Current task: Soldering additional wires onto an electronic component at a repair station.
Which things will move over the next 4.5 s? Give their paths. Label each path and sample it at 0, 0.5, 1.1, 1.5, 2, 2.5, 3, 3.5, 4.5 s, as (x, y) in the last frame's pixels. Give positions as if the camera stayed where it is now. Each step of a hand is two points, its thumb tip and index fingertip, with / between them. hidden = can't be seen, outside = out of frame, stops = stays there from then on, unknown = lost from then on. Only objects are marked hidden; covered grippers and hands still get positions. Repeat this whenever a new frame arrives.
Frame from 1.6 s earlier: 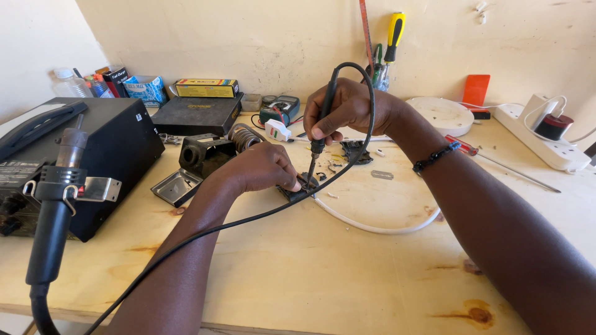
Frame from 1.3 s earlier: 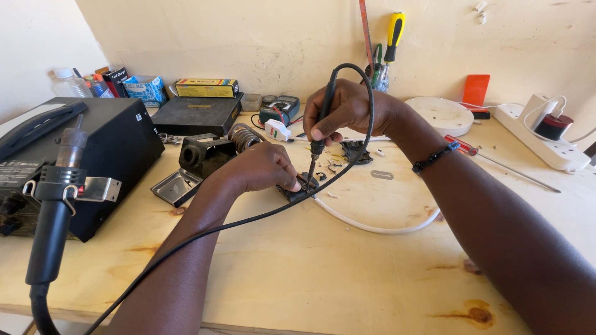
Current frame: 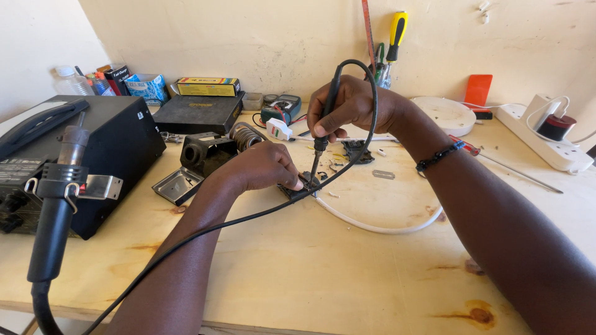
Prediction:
right hand: (311, 135)/(311, 128) (311, 139)/(310, 132) (311, 140)/(310, 133) (310, 141)/(311, 135) (307, 145)/(306, 137) (303, 146)/(302, 138) (305, 146)/(304, 139) stops

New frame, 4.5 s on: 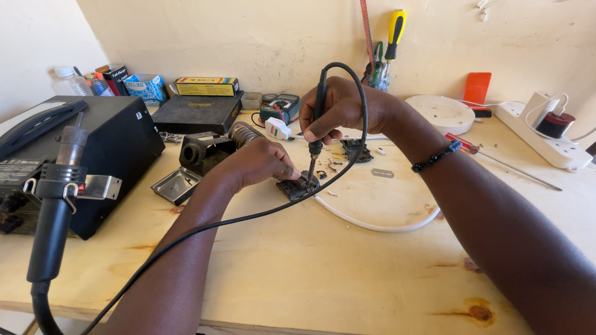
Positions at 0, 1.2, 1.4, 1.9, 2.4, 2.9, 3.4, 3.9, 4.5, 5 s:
black soldering iron: (317, 135) (316, 135) (317, 135) (319, 112) (239, 75) (147, 151) (155, 155) (173, 167) stops
metal coil immersion heater: (244, 135) (244, 134) (244, 134) (243, 134) (248, 134) (256, 132) (251, 132) (253, 130) stops
left hand: (292, 178)/(295, 175) (293, 177)/(295, 174) (293, 178)/(295, 176) (297, 175)/(292, 176) (306, 168)/(289, 170) (309, 167)/(306, 168) (305, 167)/(308, 165) (302, 157)/(304, 158) (305, 147)/(308, 149) (302, 149)/(307, 150)
right hand: (305, 140)/(305, 134) (305, 142)/(305, 135) (306, 141)/(305, 136) (308, 109)/(312, 110) (223, 60)/(231, 68) (139, 144)/(145, 140) (170, 168)/(156, 151) (328, 120)/(325, 114) (323, 163)/(326, 170) (324, 174)/(327, 176)

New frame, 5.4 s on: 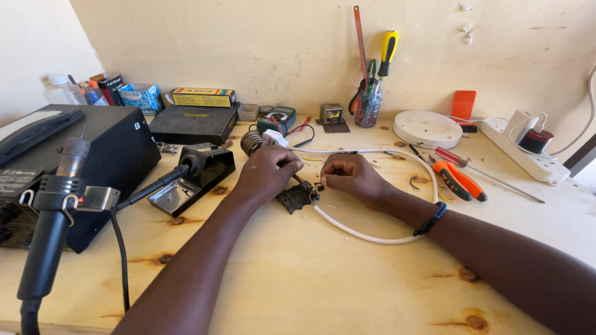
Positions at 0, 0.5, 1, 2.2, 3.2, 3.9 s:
metal coil immersion heater: (252, 142) (254, 142) (253, 143) (253, 145) (238, 148) (238, 149)
orange-handled pliers: (454, 177) (454, 177) (454, 177) (448, 154) (345, 173) (341, 175)
left hand: (298, 162)/(302, 164) (298, 163)/(300, 163) (293, 160)/(297, 157) (294, 182)/(305, 167) (295, 170)/(291, 170) (297, 171)/(291, 175)
right hand: (323, 182)/(323, 183) (318, 191)/(317, 187) (324, 186)/(322, 184) (428, 149)/(440, 146) (355, 171)/(346, 168) (357, 174)/(344, 168)

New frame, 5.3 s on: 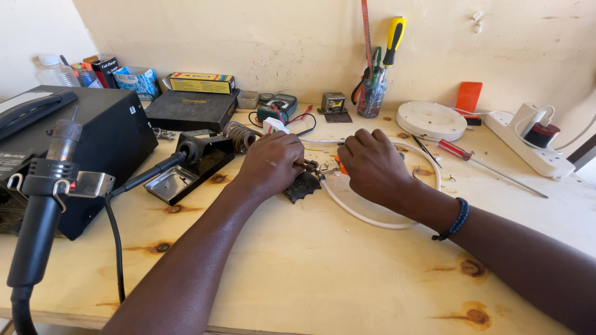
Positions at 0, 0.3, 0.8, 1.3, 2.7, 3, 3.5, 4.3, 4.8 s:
metal coil immersion heater: (241, 137) (240, 136) (240, 136) (240, 135) (257, 130) (258, 129) (257, 128) stops
orange-handled pliers: (342, 166) (341, 166) (342, 169) (350, 154) hidden (449, 161) stops
right hand: (358, 163)/(352, 158) (356, 163)/(352, 159) (353, 169)/(353, 165) (348, 161)/(355, 157) (362, 135)/(361, 140) (319, 167)/(322, 166) (324, 168)/(325, 171) (331, 197)/(336, 201) (334, 202)/(336, 205)

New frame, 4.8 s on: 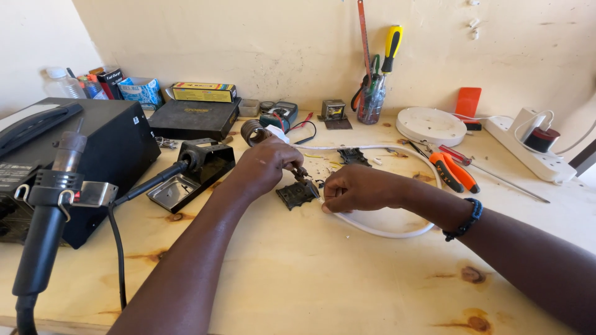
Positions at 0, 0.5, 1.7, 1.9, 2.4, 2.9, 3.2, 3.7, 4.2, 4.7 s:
metal coil immersion heater: (255, 133) (250, 134) (242, 140) (242, 139) (241, 139) (239, 139) (240, 139) (241, 139) (241, 141) (239, 147)
white power cable: (413, 234) (411, 234) (410, 232) (410, 232) (410, 232) (410, 232) (410, 232) (410, 232) (410, 228) (398, 226)
dark sandpaper piece: (338, 124) (338, 124) (338, 124) (338, 124) hidden hidden hidden (345, 128) (353, 166) (339, 148)
left hand: (293, 160)/(301, 171) (294, 166)/(298, 172) (299, 170)/(303, 170) (292, 170)/(304, 170) (285, 169)/(305, 170) (286, 170)/(306, 168) (287, 168)/(305, 170) (306, 176)/(309, 168) (316, 167)/(314, 160) (314, 160)/(320, 157)
right hand: (333, 209)/(335, 212) (326, 199)/(331, 204) (363, 127)/(358, 126) (357, 118)/(350, 119) (330, 128)/(345, 127) (336, 127)/(340, 128) (334, 129)/(337, 124) (347, 134)/(343, 121) (340, 142)/(338, 146) (341, 148)/(337, 151)

